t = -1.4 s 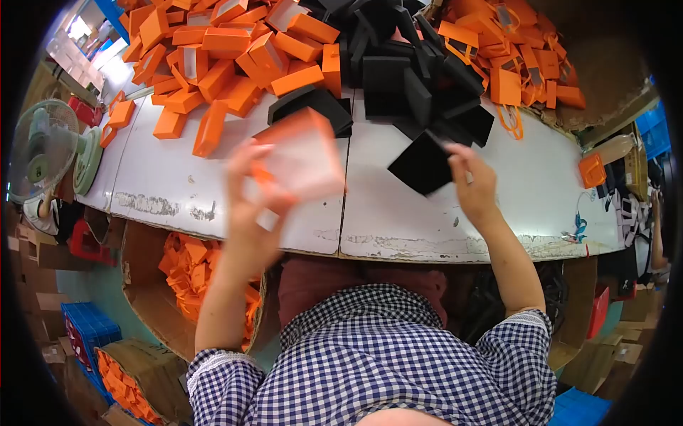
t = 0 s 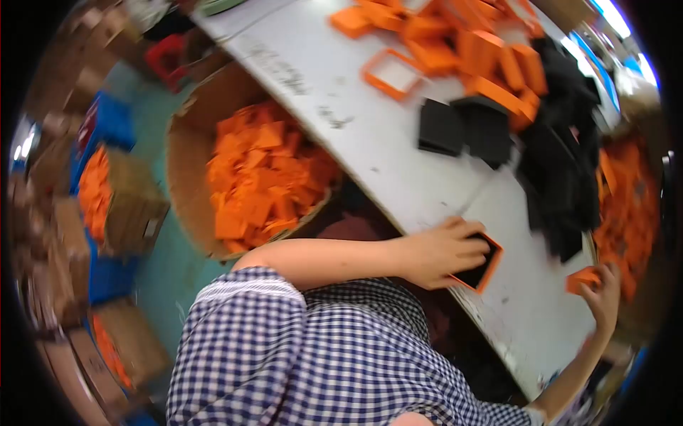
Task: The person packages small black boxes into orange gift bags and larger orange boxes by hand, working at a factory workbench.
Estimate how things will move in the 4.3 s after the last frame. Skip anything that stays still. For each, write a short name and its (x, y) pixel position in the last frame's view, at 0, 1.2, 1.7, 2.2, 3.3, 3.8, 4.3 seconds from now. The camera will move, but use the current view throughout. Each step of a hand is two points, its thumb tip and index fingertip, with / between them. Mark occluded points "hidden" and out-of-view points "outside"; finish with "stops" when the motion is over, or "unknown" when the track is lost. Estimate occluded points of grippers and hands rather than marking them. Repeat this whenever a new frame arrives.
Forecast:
orange box tray: (476, 262) (433, 216) (466, 265) (416, 256) hidden hidden hidden
black foam insert: (476, 262) (433, 216) (466, 265) hidden hidden hidden hidden
orange gift bag sleeve with handles: (584, 280) (511, 275) (498, 292) (421, 258) hidden hidden hidden
orange box tray: (393, 75) (393, 75) (393, 75) (393, 75) (457, 243) (463, 243) (463, 243)
black foam insert: hidden hidden hidden hidden (520, 154) (552, 171) (558, 169)
black foam insert: hidden hidden hidden hidden (511, 147) (532, 160) (536, 154)
left hand: (454, 283)/(479, 261) (415, 236)/(443, 194) (436, 293)/(491, 228) (396, 301)/(438, 204) (426, 263)/(464, 218) (535, 217)/(548, 137) (554, 196)/(554, 138)
right hand: (580, 288)/(592, 273) (505, 304)/(520, 292) (489, 330)/(519, 308) (437, 306)/(468, 256) (531, 177)/(536, 158) (548, 202)/(562, 188) (550, 199)/(561, 193)

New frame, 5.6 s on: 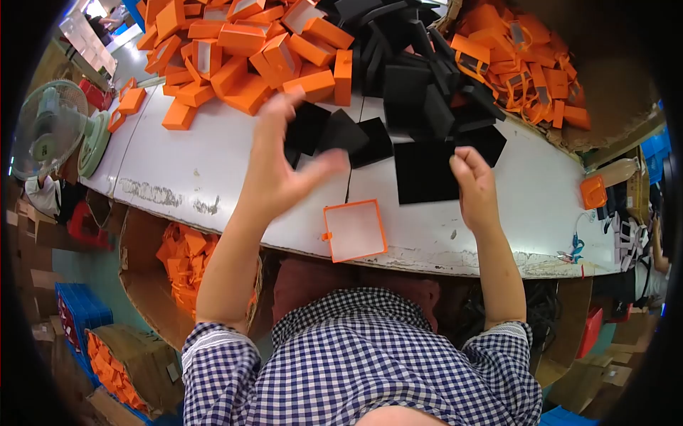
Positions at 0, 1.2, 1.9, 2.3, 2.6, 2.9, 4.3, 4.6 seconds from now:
orange box tray: (354, 230) (378, 220) (372, 209) (363, 221) (370, 222) (345, 226) (373, 270) (277, 271)
black foam insert: (427, 171) (377, 220) (373, 209) (363, 221) (370, 221) (345, 226) (363, 272) hidden
orange gift bag sleeve with handles: hidden hidden (486, 50) (465, 206) (464, 223) (455, 233) (407, 265) (282, 270)
left hand: (340, 163)/(298, 94) (364, 250)/(377, 211) (357, 240)/(361, 231) (344, 254)/(345, 248) (363, 255)/(374, 222) (341, 251)/(350, 208) (377, 320)/(385, 215) (291, 312)/(269, 218)
right hand: (450, 157)/(444, 156) (380, 245)/(388, 230) (497, 40)/(508, 45) (462, 230)/(463, 206) (453, 252)/(473, 211) (461, 225)/(485, 210) (417, 300)/(437, 265) (410, 264)/(422, 214)

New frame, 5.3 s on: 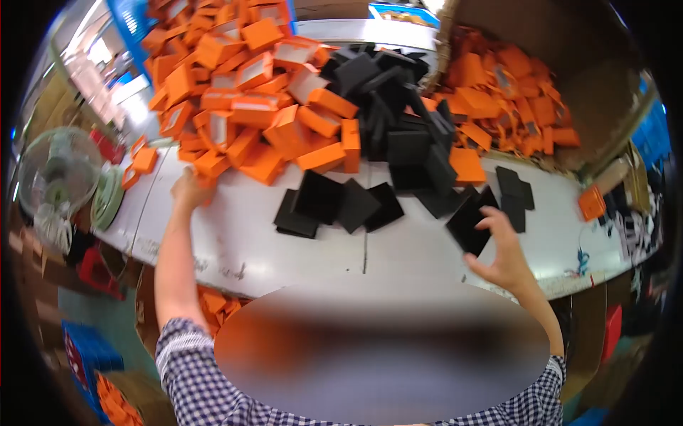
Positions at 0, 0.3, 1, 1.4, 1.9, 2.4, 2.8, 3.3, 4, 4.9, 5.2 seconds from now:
orange box tray: (201, 186) (240, 237) (405, 288) (402, 279) (407, 275) (371, 286) (365, 291) (396, 297) (294, 341) hidden hidden
black foam insert: (471, 224) (456, 250) (407, 288) (408, 279) (409, 275) (370, 287) (364, 293) (397, 298) hidden hidden hidden
orange gift bag sleeve with handles: hidden hidden hidden hidden (488, 131) (449, 285) (446, 289) (451, 287) (301, 336) hidden hidden
thin black foam sheets: (513, 197) (513, 197) (513, 197) (513, 197) (513, 197) (513, 197) (513, 197) (513, 197) (513, 197) (517, 199) (495, 188)
left hand: (212, 183)/(190, 173) (237, 256)/(217, 212) (396, 314)/(392, 264) (387, 306)/(400, 283) (404, 305)/(417, 275) (375, 311)/(368, 263) (366, 322)/(348, 264) (388, 331)/(380, 262) (328, 354)/(269, 312) (160, 244)/(138, 230) (405, 95)/(388, 34)
right hand: (469, 258)/(481, 228) (457, 286)/(462, 249) (415, 324)/(411, 293) (500, 186)/(515, 160) (496, 131)/(502, 112) (447, 269)/(442, 248) (428, 270)/(428, 256) (457, 316)/(473, 292) (400, 362)/(384, 296) (515, 215)/(540, 196) (499, 190)/(513, 172)

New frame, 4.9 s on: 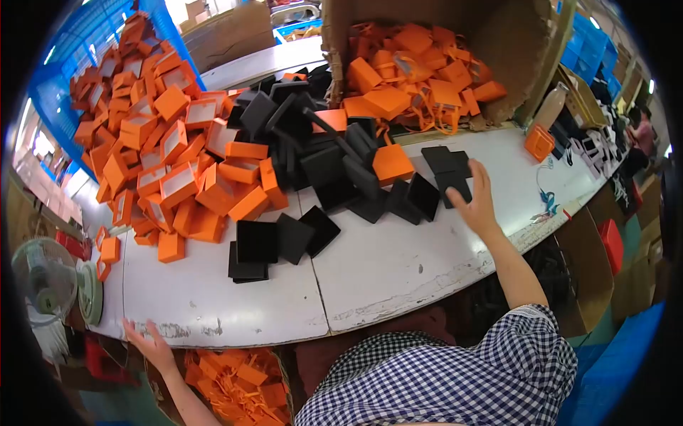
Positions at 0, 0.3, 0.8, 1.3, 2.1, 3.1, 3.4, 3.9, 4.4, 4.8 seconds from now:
large cardboard box of orange sleeves: (438, 59) (438, 59) (419, 43) (387, 42) (370, 50) stops
orange box tray: (110, 249) (110, 249) (110, 249) (110, 249) (110, 249) (120, 251) (167, 288) (199, 313) stops
orange box tray: (102, 269) hidden hidden hidden hidden (107, 260) (153, 264) (163, 282) stops
thin black foam sheets: (449, 174) (421, 172) (427, 191) stops
left hand: (146, 323)/(125, 316) (283, 132)/(252, 82) (325, 11)/(308, 12) (295, 26)/(288, 32) (94, 175)/(84, 178) (113, 255)/(113, 260) (135, 272)/(130, 265) (116, 245)/(99, 243) (110, 243)/(108, 241) (114, 207)/(102, 200)
right hand: (449, 191)/(470, 163) (427, 172)/(438, 149) (513, 85)/(518, 91) (488, 65)/(495, 70) (410, 230)/(398, 199) (295, 301)/(277, 291) (298, 308)/(277, 291) (299, 308)/(279, 294) (311, 309)/(293, 297) (322, 314)/(304, 301)

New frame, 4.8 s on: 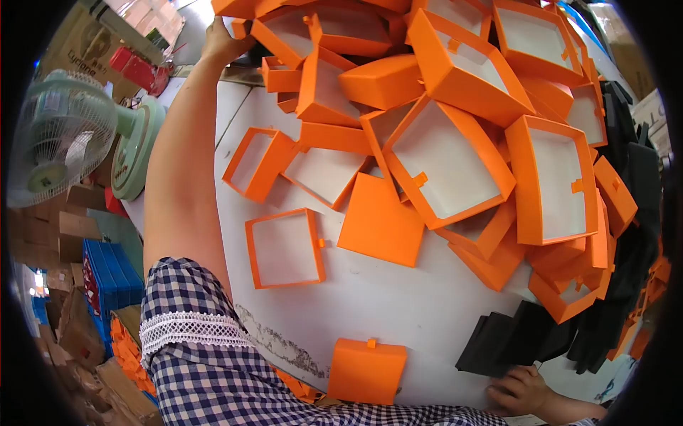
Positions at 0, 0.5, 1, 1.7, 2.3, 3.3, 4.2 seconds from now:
orange box tray: hidden hidden hidden (290, 288) (438, 401) (522, 421) (500, 419)
orange box tray: hidden hidden hidden (278, 236) (412, 261) stops
black foam insert: (526, 336) (526, 336) (526, 336) (526, 336) (546, 336) (511, 400) (486, 394)
orange gift bag sleeve with handles: (622, 339) (622, 339) (622, 339) (622, 339) (622, 339) (622, 339) outside
left hand: (242, 35)/(223, 17) (259, 37)/(257, 31) (270, 49)/(261, 41) (299, 329)/(294, 301) (427, 407)/(434, 406) outside/(532, 416) outside/(498, 417)
right hand: (488, 408)/(490, 394) (487, 410)/(491, 394) (483, 413)/(490, 394) (484, 410)/(488, 388) (543, 388)/(579, 373) outside/(546, 409) outside/(563, 419)

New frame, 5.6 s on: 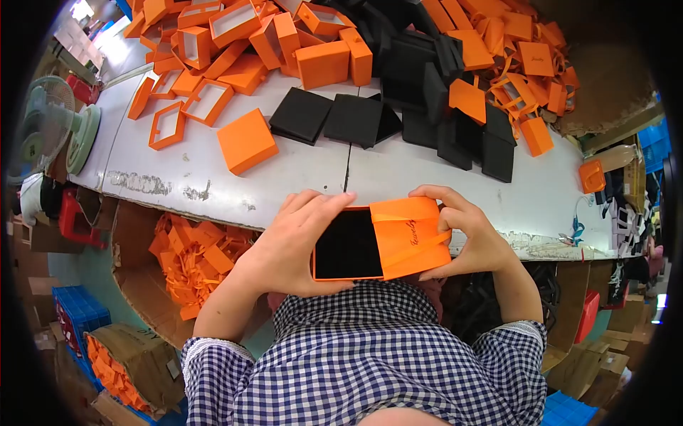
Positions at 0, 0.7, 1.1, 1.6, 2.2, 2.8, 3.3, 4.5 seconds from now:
orange box tray: (248, 141) (248, 141) (249, 163) (368, 211) (366, 211) (329, 206) (336, 199) (359, 239)
black foam insert: (470, 136) (474, 138) (482, 120) (369, 210) (368, 210) (332, 205) (337, 198) (353, 239)
orange gift bag sleeve with handles: (467, 100) (467, 100) (467, 100) (467, 100) (463, 89) (445, 203) (438, 199) (407, 238)
left hand: (345, 281)/(354, 194) (258, 205)/(233, 132) (248, 186)/(238, 106) (363, 241)/(348, 161) (359, 244)/(380, 224) (330, 236)/(340, 197) (328, 244)/(332, 185) (364, 286)/(364, 194)
right hand: (424, 276)/(445, 236) (471, 157)/(477, 129) (475, 155)/(486, 123) (366, 247)/(363, 197) (447, 98)/(477, 86) (484, 166)/(445, 197) (403, 190)/(398, 178) (416, 282)/(439, 245)

